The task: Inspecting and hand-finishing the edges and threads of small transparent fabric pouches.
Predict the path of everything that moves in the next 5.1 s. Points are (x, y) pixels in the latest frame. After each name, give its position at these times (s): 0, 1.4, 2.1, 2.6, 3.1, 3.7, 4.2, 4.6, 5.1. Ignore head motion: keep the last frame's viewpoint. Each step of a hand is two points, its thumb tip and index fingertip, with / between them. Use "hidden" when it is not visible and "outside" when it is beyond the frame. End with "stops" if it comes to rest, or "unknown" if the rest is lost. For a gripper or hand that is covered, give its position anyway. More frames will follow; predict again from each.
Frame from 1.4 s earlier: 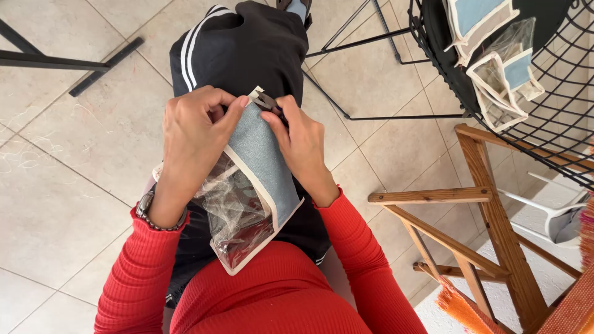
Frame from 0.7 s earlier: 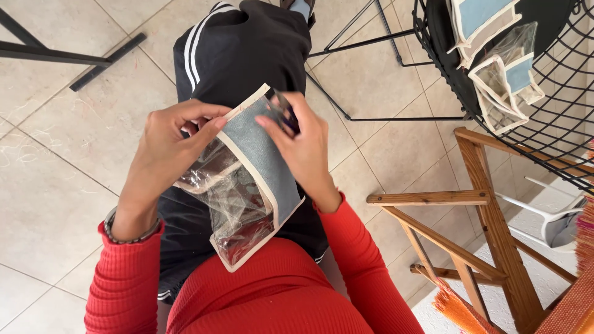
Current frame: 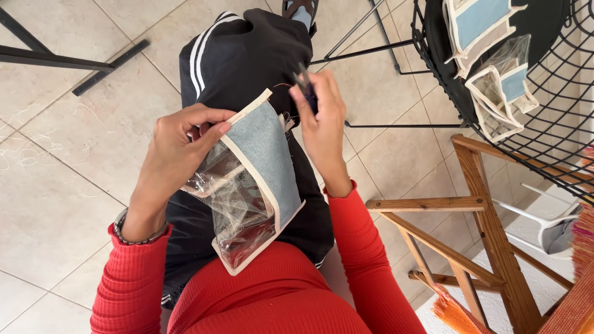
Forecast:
clear and blue fabric pouch with cream trim: (245, 181) (247, 184) (244, 191) (268, 275) (276, 272) (283, 249) (280, 261) stops
small dark thread snips: (306, 89) (284, 116) (233, 223) (330, 202) (304, 237) (313, 192) (298, 223) (294, 219) (296, 217)
left hand: (230, 126)/(237, 117) (205, 124)/(209, 121) (212, 198)/(203, 195) (251, 221)/(250, 215) (273, 242)/(276, 227) (264, 217)/(271, 202) (262, 217)/(261, 204) (266, 224)/(265, 212) (265, 226)/(265, 227)
right hand: (294, 87)/(296, 80) (251, 123)/(248, 126) (225, 216)/(224, 201) (298, 187)/(315, 193) (295, 207)/(290, 220) (310, 156)/(303, 173) (269, 237)/(284, 208) (285, 226)/(285, 218) (283, 221)/(279, 218)

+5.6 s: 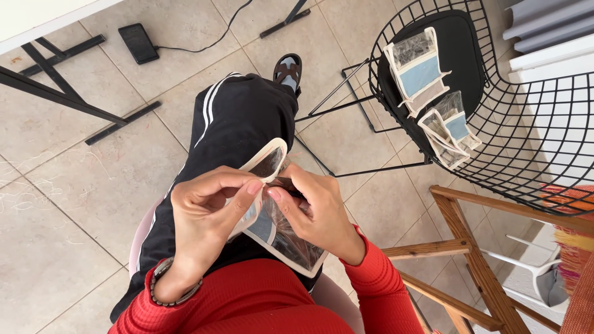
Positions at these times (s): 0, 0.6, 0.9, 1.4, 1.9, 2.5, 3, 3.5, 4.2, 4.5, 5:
clear and blue fabric pouch with cream trim: (269, 212) (269, 213) (267, 212) (276, 207) (276, 224) (252, 195) (251, 181) stops
small dark thread snips: (283, 186) (281, 187) (278, 186) (316, 180) (328, 144) (269, 146) (267, 139) (263, 136) (244, 161) (243, 160) (246, 153)
left hand: (261, 183)/(263, 188) (257, 185)/(260, 191) (262, 184)/(263, 191) (265, 181)/(267, 184) (262, 217)/(262, 201) (244, 147)/(256, 140) (241, 136)/(258, 128) (235, 146)/(247, 136) (221, 165)/(231, 147) stops
right hand: (273, 186)/(273, 192) (268, 187)/(273, 195) (271, 187)/(277, 195) (300, 173)/(298, 176) (315, 164)/(309, 163) (265, 147)/(263, 154) (259, 139)/(267, 151) (261, 137)/(260, 148) (236, 165)/(247, 173) (235, 163)/(247, 174) (240, 157)/(246, 165)

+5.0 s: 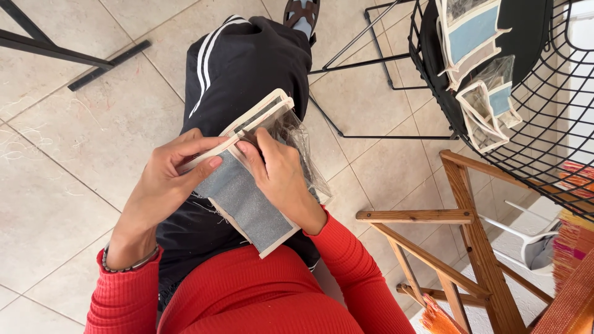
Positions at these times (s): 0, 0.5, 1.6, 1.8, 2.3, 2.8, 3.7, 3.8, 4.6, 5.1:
clear and blue fabric pouch with cream trim: (255, 173) (256, 175) (268, 178) (267, 178) (270, 175) (267, 178) (253, 190) (254, 190) (247, 180) (248, 181)
small dark thread snips: (250, 138) (252, 137) hidden hidden hidden hidden (209, 181) (202, 181) (200, 175) (198, 166)
left hand: (222, 159)/(234, 140) (217, 127)/(215, 129) (231, 110)/(231, 114) (231, 110)/(232, 114) (230, 106)/(232, 111) (198, 107)/(199, 109) (171, 171)/(179, 172) (173, 171)/(180, 176) stops
right hand: (242, 144)/(249, 151) (244, 144)/(256, 156) (247, 112)/(267, 125) (255, 109)/(251, 117) (255, 110)/(260, 134) (255, 114)/(252, 122) (196, 185)/(201, 183) (187, 188)/(203, 186) (191, 181)/(199, 186) (194, 172)/(201, 180)

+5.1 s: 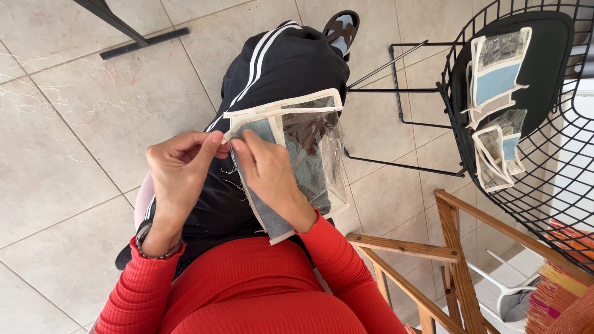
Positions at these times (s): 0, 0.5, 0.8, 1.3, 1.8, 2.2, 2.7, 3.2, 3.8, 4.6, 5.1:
clear and blue fabric pouch with cream trim: (286, 160) (286, 158) (286, 157) (287, 157) (286, 156) (287, 155) (286, 156) (285, 153) (284, 152) (315, 152) (338, 277)
small dark thread snips: (239, 137) (241, 141) (242, 140) (242, 137) (242, 139) (243, 133) (259, 136) (258, 132) (259, 126) (334, 171) (405, 262)
left hand: (219, 132)/(225, 144) (219, 126)/(226, 132) (218, 128)/(224, 135) (222, 129)/(227, 139) (219, 127)/(225, 137) (219, 129)/(225, 136) (236, 120)/(243, 127) (237, 118)/(243, 126) (238, 120)/(244, 127) (324, 231)/(320, 206) (320, 288)/(342, 198)
right hand: (236, 142)/(237, 152) (233, 146)/(244, 155) (236, 143)/(243, 152) (241, 141)/(243, 154) (235, 144)/(244, 155) (243, 137)/(243, 149) (250, 137)/(260, 152) (250, 135)/(258, 147) (254, 133)/(260, 146) (313, 166)/(318, 172) (380, 269)/(370, 269)

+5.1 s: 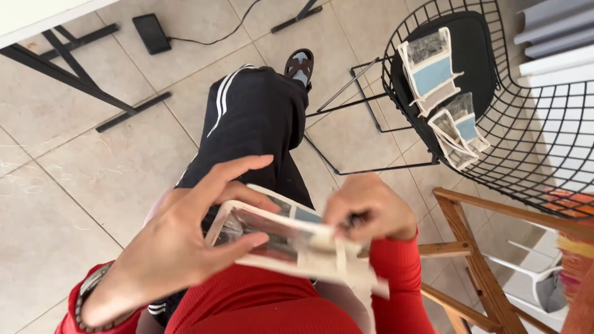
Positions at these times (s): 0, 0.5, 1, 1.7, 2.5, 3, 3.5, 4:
clear and blue fabric pouch with cream trim: (288, 237) (284, 185) (268, 168) (264, 159) stops
small dark thread snips: (354, 221) (293, 186) (254, 164) (236, 134) (236, 134) (236, 128) (236, 134) (238, 129)
left hand: (265, 241)/(266, 159) (262, 178)/(265, 167) (224, 137)/(225, 131) (211, 131)/(221, 130) (213, 132)/(222, 133) stops
right hand: (333, 231)/(325, 234) (277, 210)/(274, 194) (256, 172)/(243, 151) (227, 140)/(246, 141) (227, 140)/(245, 144) (229, 133)/(245, 141) (230, 139)/(246, 146) (230, 133)/(246, 141)

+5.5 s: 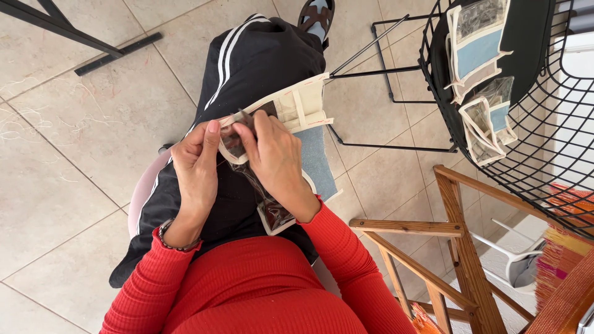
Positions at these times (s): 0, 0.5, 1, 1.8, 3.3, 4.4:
small dark thread snips: (247, 120) (268, 113) (270, 110) (284, 123) (393, 96) (304, 92)
left hand: (213, 121)/(233, 128) (249, 111)/(254, 105) (250, 103)/(259, 105) (248, 104)/(259, 109) (237, 104)/(245, 104) (276, 90)/(263, 82)
right hand: (236, 126)/(250, 133) (256, 118)/(276, 128) (260, 114)/(275, 126) (262, 115)/(277, 94) (376, 84)/(380, 88) (294, 95)/(304, 100)

